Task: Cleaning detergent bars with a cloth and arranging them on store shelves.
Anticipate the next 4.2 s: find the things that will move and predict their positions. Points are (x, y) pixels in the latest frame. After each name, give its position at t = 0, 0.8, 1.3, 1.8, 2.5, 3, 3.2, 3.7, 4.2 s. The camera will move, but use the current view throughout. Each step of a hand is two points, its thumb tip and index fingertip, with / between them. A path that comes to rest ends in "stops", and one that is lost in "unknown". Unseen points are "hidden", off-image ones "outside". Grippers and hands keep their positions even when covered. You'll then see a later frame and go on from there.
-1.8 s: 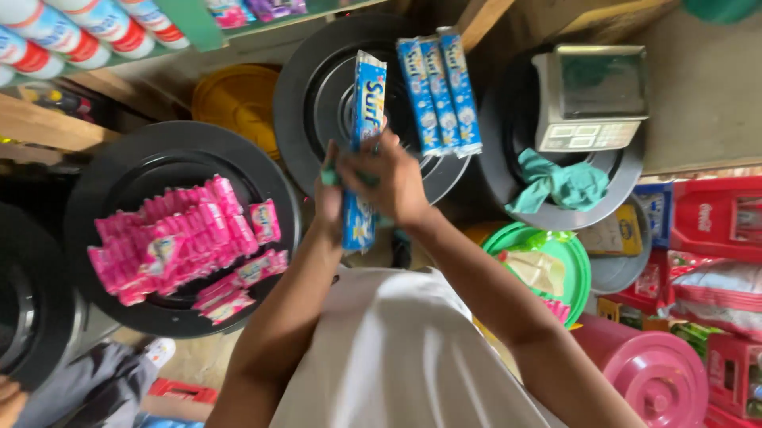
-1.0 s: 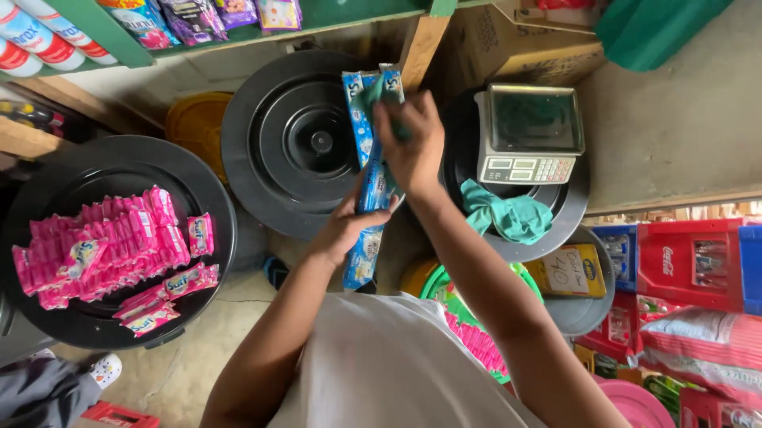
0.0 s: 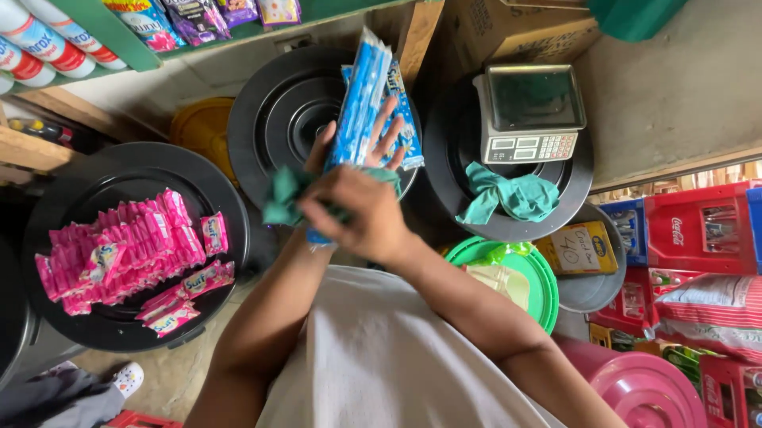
blue Surf detergent bar: (351, 137) (307, 203) (287, 249) (209, 315) (171, 340) (186, 313) (187, 306) (193, 304) (209, 281)
green cleaning cloth: (312, 196) (305, 217) (296, 269) (305, 140) (310, 148) stops
left hand: (324, 124)/(375, 98) (272, 205)/(317, 179) (243, 242)/(305, 221) (176, 298)/(222, 267) (132, 330)/(167, 296) (152, 311)/(192, 280) (152, 302)/(197, 274) (150, 301)/(181, 271) (187, 293)/(220, 267)
right hand: (305, 210)/(312, 202) (288, 231)/(290, 221) (262, 288)/(265, 280) (279, 149)/(283, 137) outside/(100, 417) (131, 369)/(107, 400) (136, 356)/(101, 388) (134, 353)/(123, 377) (192, 305)/(197, 305)

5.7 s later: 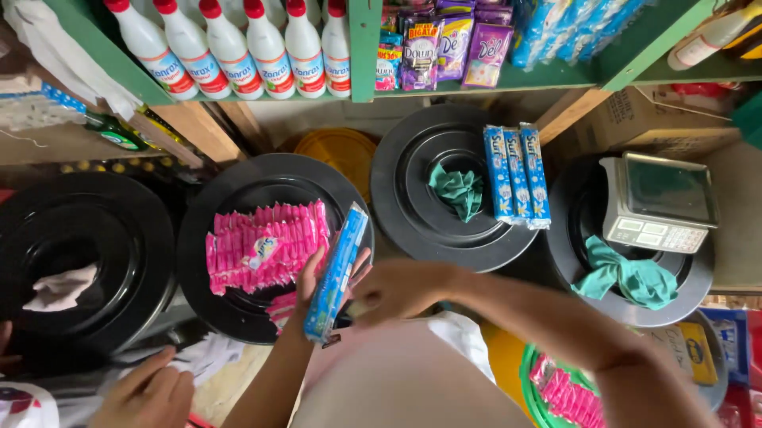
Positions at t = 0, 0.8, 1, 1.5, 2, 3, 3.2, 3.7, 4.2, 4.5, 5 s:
blue Surf detergent bar: (337, 271) (421, 266) (411, 263) (410, 264) (491, 260) (341, 316) (345, 305) (396, 277) (397, 325) (376, 273) (412, 245)
left hand: (321, 245)/(343, 230) (375, 315)/(391, 279) (364, 284)/(374, 261) (396, 279)/(382, 247) (466, 239)/(493, 232) (350, 306)/(349, 269) (353, 296)/(351, 260) (398, 295)/(396, 264) (400, 320)/(401, 278) (382, 273)/(384, 239) (404, 230)/(404, 212)
right hand: (361, 324)/(388, 304) (404, 339)/(388, 348) (383, 330)/(362, 351) (396, 334)/(368, 344) (496, 320)/(477, 337) (498, 293)/(472, 294) (436, 329)/(406, 339) (411, 279)/(428, 302) (390, 398)/(373, 400) (387, 360)/(383, 359) (486, 240)/(468, 235)

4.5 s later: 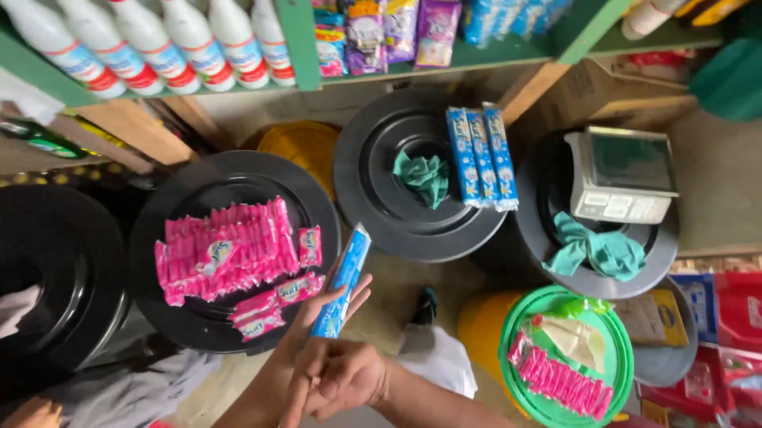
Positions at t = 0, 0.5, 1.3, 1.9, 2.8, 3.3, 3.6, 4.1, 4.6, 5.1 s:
blue Surf detergent bar: (338, 291) (379, 259) (230, 170) outside outside outside hidden hidden hidden hidden
blue Surf detergent bar: (500, 157) (500, 157) (500, 157) (500, 157) (500, 157) (500, 157) (500, 157) (500, 157) (500, 157) (516, 173)
left hand: (346, 290)/(352, 254) (374, 244)/(375, 224) (261, 194)/(259, 181) outside outside outside unknown
right hand: (341, 387)/(336, 386) (454, 252)/(438, 247) (304, 237)/(288, 220) (133, 19)/outside outside (344, 115)/(326, 119) (447, 269)/(442, 268) (499, 238)/(500, 236) (510, 204)/(520, 197) (515, 226)/(508, 221)

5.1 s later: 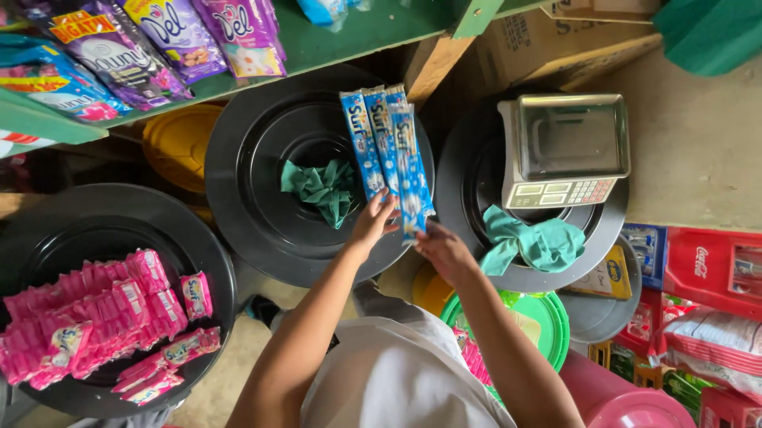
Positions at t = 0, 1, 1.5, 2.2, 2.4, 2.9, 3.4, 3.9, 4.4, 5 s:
green cleaning cloth: (319, 189) (303, 205) (134, 317) (109, 235) (111, 252) (151, 175) (125, 277) (261, 180) (157, 331) (162, 262)
blue Surf detergent bar: (410, 174) (206, 274) (170, 277) (138, 295) (97, 298) (138, 278) (102, 266) (132, 308) (69, 320) (100, 296)
left hand: (391, 199)/(385, 186) (191, 266)/(223, 243) (149, 272)/(175, 255) (70, 269)/(126, 245) (34, 283)/(108, 273) (64, 245)/(134, 239) (13, 278)/(101, 235) (107, 297)/(154, 257) (2, 305)/(91, 256) (37, 290)/(100, 257)
right hand: (420, 235)/(415, 224) (308, 219)/(306, 203) (121, 360)/(128, 351) (27, 305)/(33, 296) (25, 332)/(25, 328) (46, 251)/(58, 244) (59, 370)/(57, 356) (215, 188)/(203, 185) outside/(59, 425) (49, 391)/(37, 381)

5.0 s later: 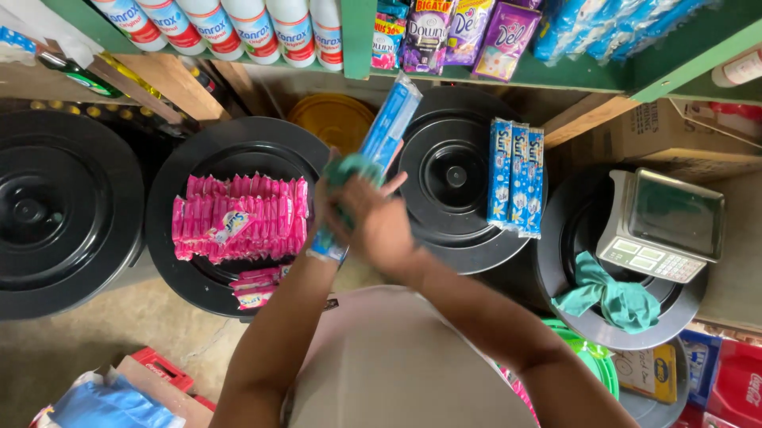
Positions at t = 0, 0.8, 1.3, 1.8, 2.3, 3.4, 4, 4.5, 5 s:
green cleaning cloth: (351, 181) (342, 182) (425, 138) (411, 155) stops
blue Surf detergent bar: (367, 166) (350, 192) (303, 215) (252, 177) (228, 190) (277, 354) (164, 299) outside outside
left hand: (332, 147)/(380, 140) (314, 172)/(361, 167) (282, 207)/(324, 185) (255, 184)/(240, 154) (222, 196)/(211, 161) (270, 323)/(271, 307) (154, 296)/(159, 263) outside (230, 149)/(269, 116)
right hand: (332, 211)/(337, 198) (328, 202)/(332, 194) (415, 146)/(435, 125) (292, 246)/(292, 235) (264, 274)/(265, 262) (293, 419)/(289, 381) (174, 373)/(183, 365) outside/(26, 204) outside

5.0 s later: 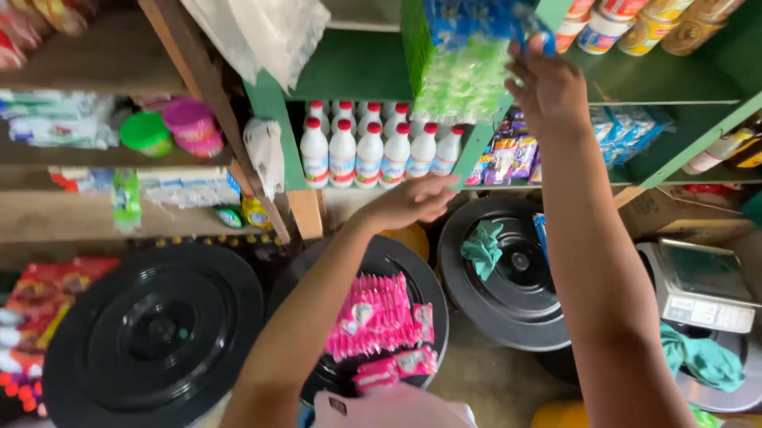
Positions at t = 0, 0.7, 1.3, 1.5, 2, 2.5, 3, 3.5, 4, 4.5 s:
blue Surf detergent bar: (526, 21) (517, 28) (510, 33) hidden hidden hidden hidden outside outside hidden
left hand: (446, 201)/(461, 183) (312, 336)/(312, 321) (282, 424)/(290, 414) (301, 382)/(314, 370) (342, 362)/(333, 340) (331, 359)/(325, 339) (420, 246)/(420, 236) outside outside (502, 118)/(497, 107)
right hand: (532, 44)/(527, 42) (290, 338)/(311, 332) (221, 390)/(221, 384) (240, 368)/(242, 366) (254, 366)/(262, 364) (507, 400)/(511, 407) (589, 365)/(578, 367) (558, 297)/(553, 294) (561, 294)/(555, 293) (596, 242)/(605, 232)

